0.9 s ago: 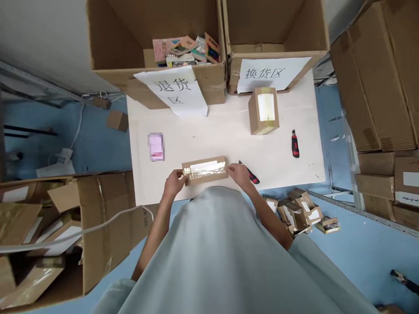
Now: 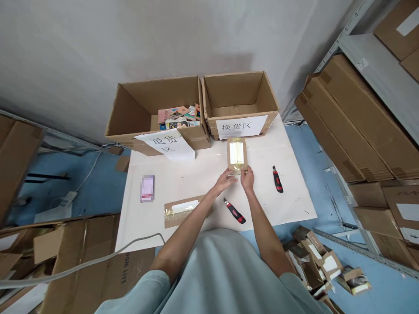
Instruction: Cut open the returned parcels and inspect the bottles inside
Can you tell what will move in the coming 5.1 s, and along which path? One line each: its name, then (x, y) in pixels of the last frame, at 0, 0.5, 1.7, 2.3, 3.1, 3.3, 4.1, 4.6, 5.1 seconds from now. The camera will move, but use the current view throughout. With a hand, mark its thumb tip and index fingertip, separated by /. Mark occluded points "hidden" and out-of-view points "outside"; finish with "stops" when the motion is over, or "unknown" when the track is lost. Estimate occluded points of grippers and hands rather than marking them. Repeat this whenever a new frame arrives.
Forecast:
taped cardboard parcel with white label: (237, 157) (222, 156) stops
red and black utility knife: (234, 211) (234, 211) (209, 209) (167, 223) (167, 220) (166, 221) (162, 221) (158, 223) (188, 215)
left hand: (239, 180)/(238, 172) (214, 186)/(213, 178) (163, 222)/(166, 215) (166, 222)/(168, 214) stops
right hand: (242, 168)/(244, 165) (225, 182)/(234, 175) (208, 210)/(210, 204) (166, 226)/(174, 216) (171, 221)/(173, 213) (170, 222)/(172, 213) (169, 222)/(169, 214) (161, 223)/(167, 216) (193, 214)/(195, 210)

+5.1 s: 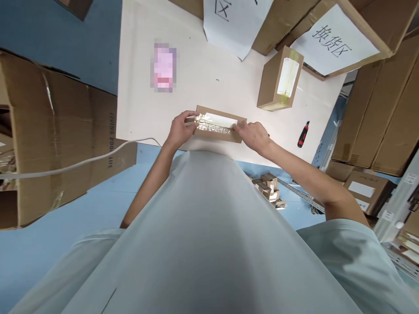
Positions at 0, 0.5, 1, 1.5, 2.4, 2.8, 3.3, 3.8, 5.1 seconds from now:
long taped cardboard parcel: (219, 124) (216, 126) (214, 126) (209, 123) (224, 123) stops
red and black utility knife: (234, 129) (250, 133) (243, 134) (239, 137) (247, 132) (217, 136) (214, 131) (214, 134) (215, 139)
left hand: (197, 124)/(198, 115) (200, 122)/(195, 115) (200, 119)/(192, 114) (180, 118)/(177, 108) (214, 111)/(213, 106) (218, 116)/(214, 112) (219, 115)/(213, 111) (217, 118)/(214, 113) (215, 113)/(212, 110)
right hand: (243, 130)/(237, 127) (255, 135)/(246, 132) (244, 134)/(237, 132) (241, 132)/(234, 134) (243, 135)/(242, 124) (214, 139)/(217, 127) (212, 134)/(215, 127) (214, 141)/(214, 138) (221, 148)/(217, 131)

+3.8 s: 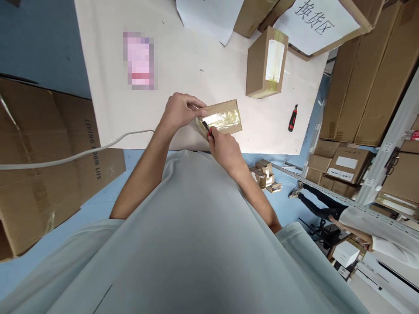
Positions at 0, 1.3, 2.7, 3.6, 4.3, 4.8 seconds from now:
long taped cardboard parcel: (219, 120) (217, 117) (220, 117) (201, 120) (213, 122) (226, 125)
red and black utility knife: (208, 130) (210, 135) (244, 124) (235, 129) (242, 131) (240, 126)
left hand: (209, 112)/(205, 108) (206, 107)/(202, 104) (237, 117)/(241, 120) (196, 123)/(200, 119) (201, 128)/(193, 113) (207, 128)/(203, 120)
right hand: (210, 137)/(209, 134) (218, 143)/(210, 126) (247, 135)/(245, 125) (233, 119)/(233, 119) (241, 123)/(239, 121) (241, 128)/(236, 122)

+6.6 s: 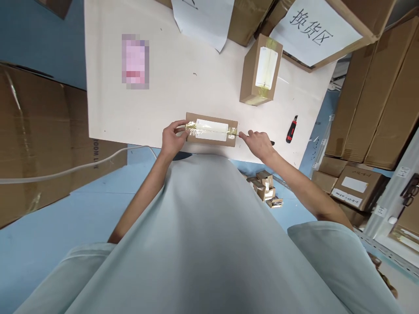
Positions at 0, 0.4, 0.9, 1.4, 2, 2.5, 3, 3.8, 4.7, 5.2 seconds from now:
long taped cardboard parcel: (211, 130) (210, 130) (193, 131) (206, 127) stops
red and black utility knife: (244, 136) (240, 137) (228, 136) (231, 130) (193, 138) (184, 133) (185, 145) (191, 145) (196, 145) (189, 143)
left hand: (190, 131)/(188, 122) (191, 129)/(186, 122) (161, 129)/(158, 120) (182, 125)/(183, 119) (192, 118)/(189, 113) (190, 119)/(190, 115) (188, 119)/(189, 116) (187, 120)/(185, 116) (187, 117)/(185, 114) (185, 116)/(185, 112)
right hand: (251, 139)/(243, 135) (241, 139)/(237, 136) (227, 136)/(223, 136) (230, 129)/(228, 125) (189, 139)/(193, 132) (183, 141)/(191, 137) (184, 151)/(190, 149) (197, 151)/(190, 141) (195, 147)/(195, 139) (188, 147)/(191, 141)

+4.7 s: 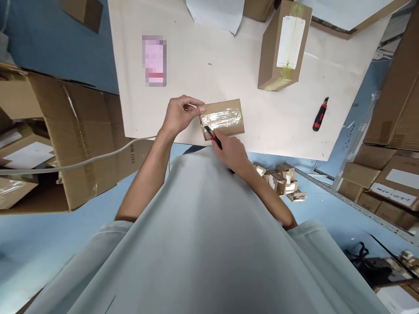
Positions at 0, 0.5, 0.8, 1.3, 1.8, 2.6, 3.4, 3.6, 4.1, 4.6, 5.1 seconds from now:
long taped cardboard parcel: (222, 120) (220, 119) (219, 121) (219, 120) (220, 117) (223, 122) (223, 123) (222, 122) (222, 122) (235, 115) (213, 121)
red and black utility knife: (214, 138) (185, 131) (185, 134) (220, 134) (238, 118) (239, 135) (245, 136) (260, 133) (260, 130) (270, 123) (273, 122)
left hand: (204, 110)/(203, 106) (203, 109)/(202, 104) (202, 109)/(203, 106) (211, 109)/(213, 102) (235, 120)/(238, 124) (235, 123)/(239, 127) (231, 122)/(235, 120) (207, 119)/(208, 102) (201, 127)/(203, 107) (211, 119)/(215, 100) (182, 116)/(182, 106)
right hand: (213, 140)/(213, 132) (207, 140)/(209, 135) (217, 146)/(208, 133) (231, 141)/(237, 128) (243, 129)/(248, 121) (244, 145)/(249, 140) (246, 137)/(249, 130) (258, 137)/(260, 129) (256, 133)/(263, 123) (261, 132)/(267, 123) (242, 123)/(239, 119)

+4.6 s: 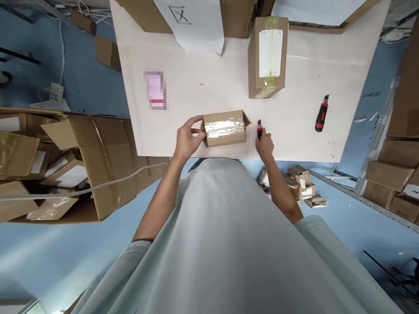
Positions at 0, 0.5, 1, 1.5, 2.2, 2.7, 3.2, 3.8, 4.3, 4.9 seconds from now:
long taped cardboard parcel: (225, 128) (207, 135) (226, 128) (224, 126) (222, 130) (220, 132) (221, 131) (219, 132) (220, 136) (220, 135)
left hand: (201, 135)/(204, 117) (177, 135)/(177, 126) (200, 128)/(203, 123) (207, 134)/(204, 121) (209, 145)/(209, 136) (239, 146)/(242, 143) (235, 148)/(232, 145) (191, 137)/(188, 119) (198, 142)/(198, 134) (219, 140)/(216, 129)
right hand: (258, 139)/(264, 129) (236, 133)/(234, 129) (248, 135)/(249, 128) (246, 121)/(246, 117) (244, 111)/(240, 112) (244, 115)/(241, 116) (240, 117)/(242, 112) (248, 137)/(244, 123) (237, 151)/(246, 134) (234, 153)/(242, 129)

